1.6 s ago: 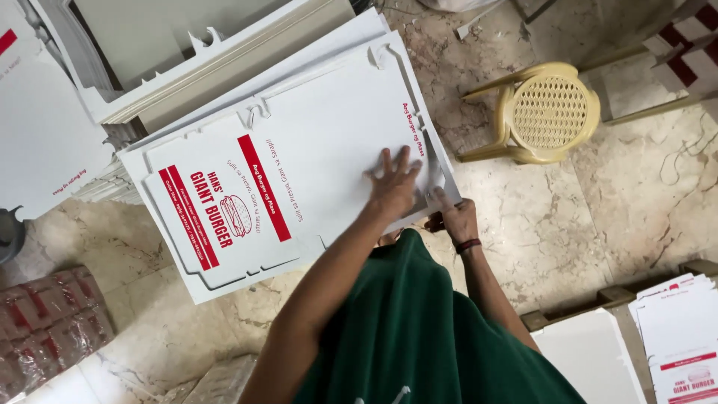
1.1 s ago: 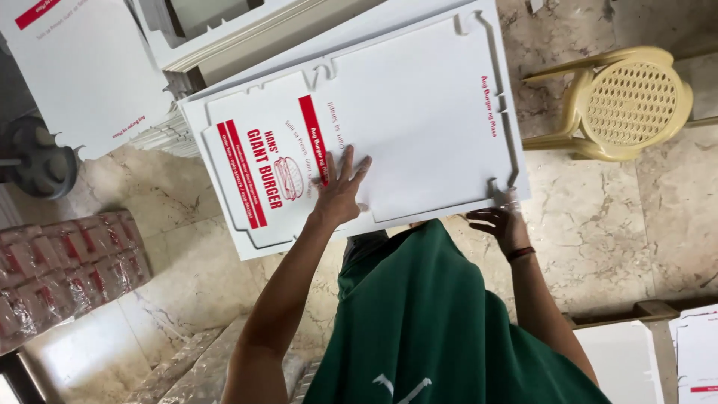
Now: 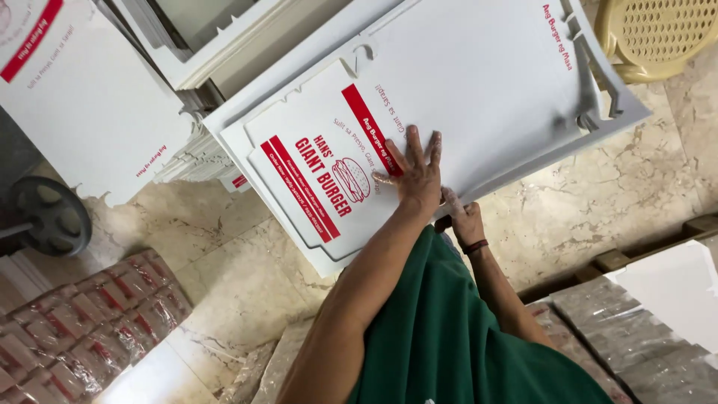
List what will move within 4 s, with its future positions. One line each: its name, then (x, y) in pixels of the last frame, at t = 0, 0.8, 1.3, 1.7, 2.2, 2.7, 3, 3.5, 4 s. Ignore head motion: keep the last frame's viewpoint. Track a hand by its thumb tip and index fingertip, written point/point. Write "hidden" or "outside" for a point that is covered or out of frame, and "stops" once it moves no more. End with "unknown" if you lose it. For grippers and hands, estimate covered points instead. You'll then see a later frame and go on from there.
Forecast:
bundle of die-cut burger box blanks: (417, 126) (418, 115) (411, 116) (410, 120) (411, 121) (397, 120) (397, 118) (413, 122) (419, 123)
white cardboard offcut frame: (426, 129) (424, 116) (416, 119) (417, 124) (418, 129) (392, 120) (394, 120) (416, 124) (428, 117)
left hand: (425, 186)/(437, 135) (409, 196)/(438, 159) (397, 195)/(433, 164) (399, 184)/(433, 165) (398, 184)/(436, 162) (392, 190)/(415, 164) (303, 217)/(256, 199) (309, 231)/(300, 230) (302, 237)/(291, 236)
right hand: (442, 192)/(436, 201) (434, 194)/(431, 215) (421, 194)/(423, 203) (432, 201)/(428, 211) (432, 206)/(431, 200) (446, 207)/(440, 214) (585, 176)/(599, 173) (601, 96)/(592, 87) (595, 87)/(602, 85)

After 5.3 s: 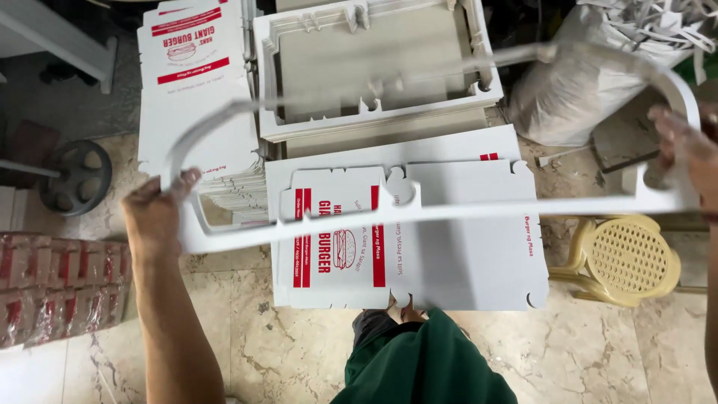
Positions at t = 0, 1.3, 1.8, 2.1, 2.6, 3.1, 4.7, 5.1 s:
bundle of die-cut burger box blanks: (409, 236) (409, 236) (409, 236) (409, 236) (409, 236) (395, 249) (321, 268) (238, 218)
white cardboard offcut frame: (432, 146) (374, 60) (373, 60) (380, 47) (377, 55) (357, 64) stops
left hand: (196, 172)/(193, 182) (272, 103)/(263, 112) (268, 103)/(262, 106) (294, 117)/(275, 75) (275, 130)/(290, 119) (289, 216)/(262, 198) (141, 322)/(147, 313) (35, 238)/(39, 234)
right hand: (659, 111)/(659, 111) (487, 66)/(503, 67) (494, 67)/(503, 69) (454, 105)/(458, 67) (455, 109)/(457, 101) (517, 219)/(535, 212) (400, 297)/(375, 294) (257, 235)/(266, 231)

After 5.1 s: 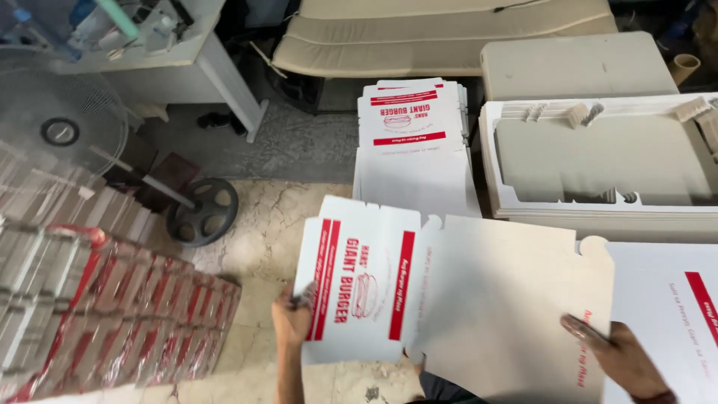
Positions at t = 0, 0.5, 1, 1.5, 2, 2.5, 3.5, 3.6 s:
bundle of die-cut burger box blanks: (460, 297) (434, 156) (420, 138) (411, 143) (408, 118) (410, 117) (419, 136) (419, 136)
left hand: (311, 287)/(309, 283) (356, 85)/(353, 80) (397, 71)/(398, 67) (392, 90)/(390, 82) (391, 73)/(397, 74) (400, 85)/(405, 81) (355, 178)/(346, 175) (355, 181)/(346, 179)
right hand: (572, 333)/(565, 328) (490, 226)/(490, 234) (440, 236)/(438, 243) (439, 235)/(437, 248) (419, 204)/(414, 222) (418, 197)/(402, 214) (461, 206)/(483, 213) (458, 205)/(481, 214)

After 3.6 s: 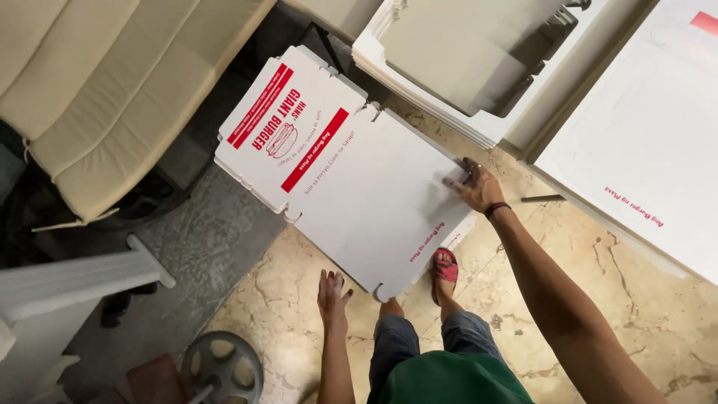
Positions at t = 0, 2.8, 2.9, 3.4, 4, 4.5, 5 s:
bundle of die-cut burger box blanks: (346, 174) (369, 166) stops
bundle of printed burger box sheets with borders: (648, 126) (705, 101) (708, 80) (712, 74) outside outside outside
left hand: (337, 272)/(321, 270) (580, 192)/(555, 197) (600, 198)/(582, 204) (700, 263)/(669, 251) (717, 245)/(678, 246) outside outside

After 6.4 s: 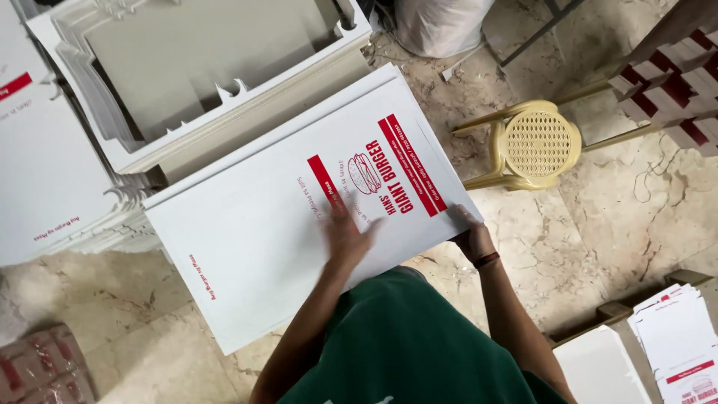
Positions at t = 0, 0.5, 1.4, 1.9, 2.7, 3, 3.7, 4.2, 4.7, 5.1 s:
bundle of printed burger box sheets with borders: (312, 211) (322, 205) (311, 220) (309, 212) (325, 215) (326, 213) (313, 218) (333, 210) stops
left hand: (373, 222)/(335, 201) (443, 202)/(404, 156) (381, 127)/(370, 95) (399, 172)/(402, 135) (397, 183)/(392, 136) (396, 181)/(393, 136) (345, 272)/(374, 251) (341, 278)/(374, 264) (347, 277)/(380, 262) (352, 275)/(379, 263)
right hand: (459, 205)/(450, 204) (451, 228)/(460, 244) (413, 124)/(434, 145) (405, 128)/(433, 128) (382, 116)/(389, 108) (375, 115)/(380, 102) (407, 273)/(408, 269) (378, 272)/(378, 277) (368, 275)/(369, 287) (361, 273)/(366, 274)

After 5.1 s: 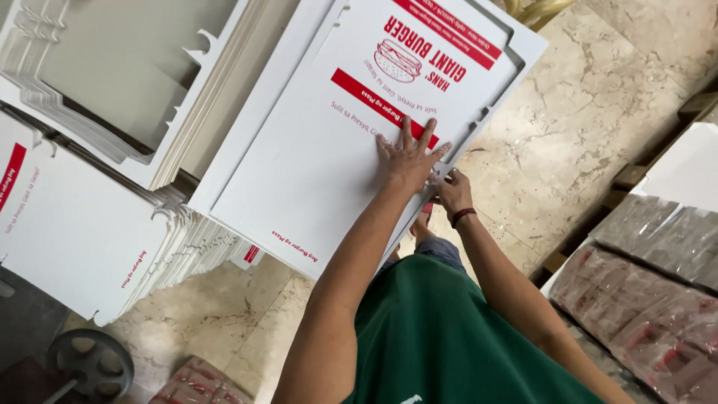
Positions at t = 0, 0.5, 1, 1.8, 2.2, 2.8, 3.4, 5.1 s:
bundle of printed burger box sheets with borders: (372, 123) (376, 125) (383, 123) (388, 136) (364, 152) (353, 178) (351, 176) (382, 160)
left hand: (425, 175)/(446, 148) (423, 168)/(447, 129) (416, 190)/(429, 141) (390, 220)/(397, 177) (352, 280)/(354, 230) (345, 281)/(357, 230) (336, 274)/(358, 230) (301, 152)/(275, 135)
right hand: (431, 173)/(435, 173) (436, 172)/(441, 191) (426, 175)/(442, 189) (452, 196)/(453, 193) (366, 286)/(368, 286) (355, 293)/(363, 307) (354, 291)/(362, 304) (392, 268)/(391, 263)

